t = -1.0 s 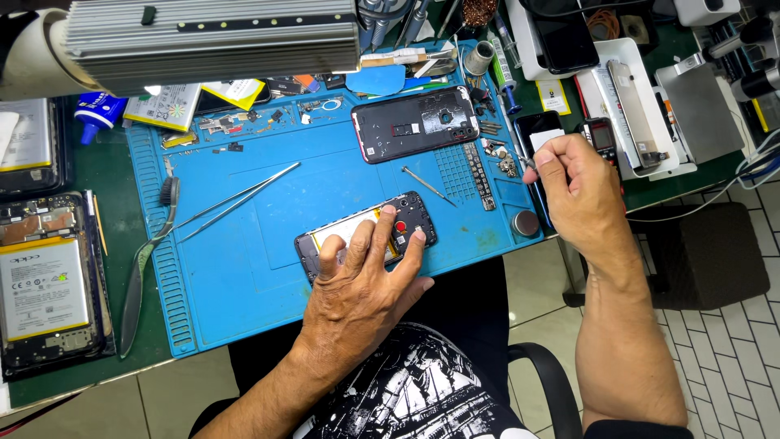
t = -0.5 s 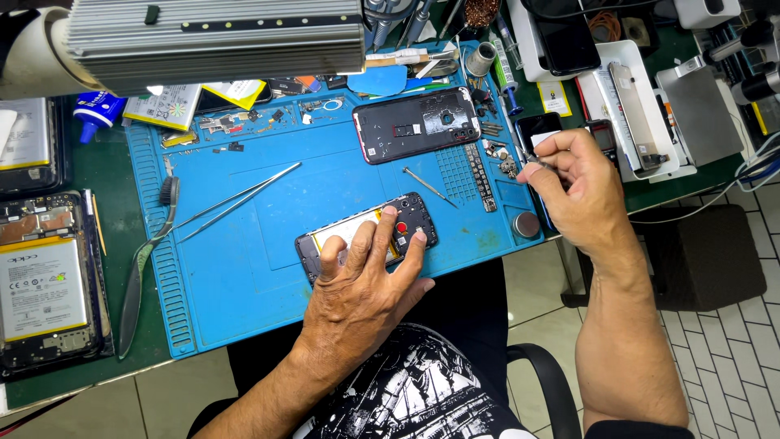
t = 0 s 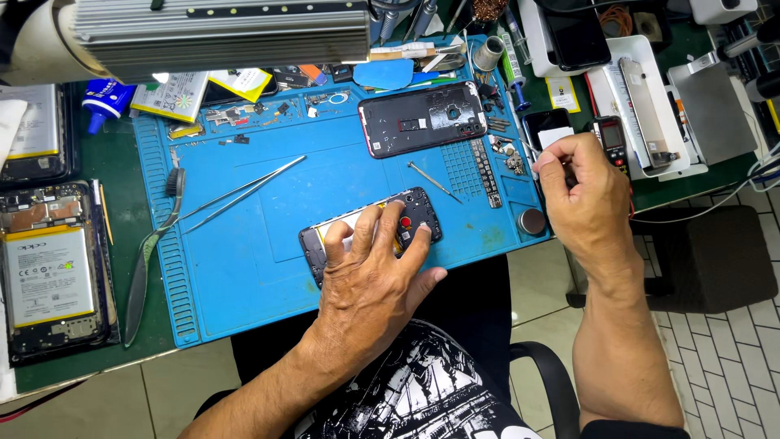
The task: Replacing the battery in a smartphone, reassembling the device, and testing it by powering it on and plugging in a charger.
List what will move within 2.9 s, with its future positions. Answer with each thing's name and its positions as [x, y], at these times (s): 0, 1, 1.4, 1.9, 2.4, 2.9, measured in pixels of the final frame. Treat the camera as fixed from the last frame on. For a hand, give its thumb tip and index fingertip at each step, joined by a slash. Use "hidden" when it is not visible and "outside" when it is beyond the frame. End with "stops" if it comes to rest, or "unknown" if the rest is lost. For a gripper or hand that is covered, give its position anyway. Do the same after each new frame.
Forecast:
grey precision screwdriver: [565, 173] [511, 273] [488, 273] [484, 265] [477, 268] [481, 235]
left hand: [441, 269]/[420, 227] [506, 268]/[506, 275] [476, 262]/[477, 272] [473, 247]/[474, 238] [455, 261]/[461, 256] [354, 241]/[353, 259]
right hand: [546, 157]/[547, 161] [544, 217]/[539, 218] [529, 159]/[524, 158] [535, 187]/[525, 173] [503, 280]/[493, 269] [492, 238]/[495, 215]

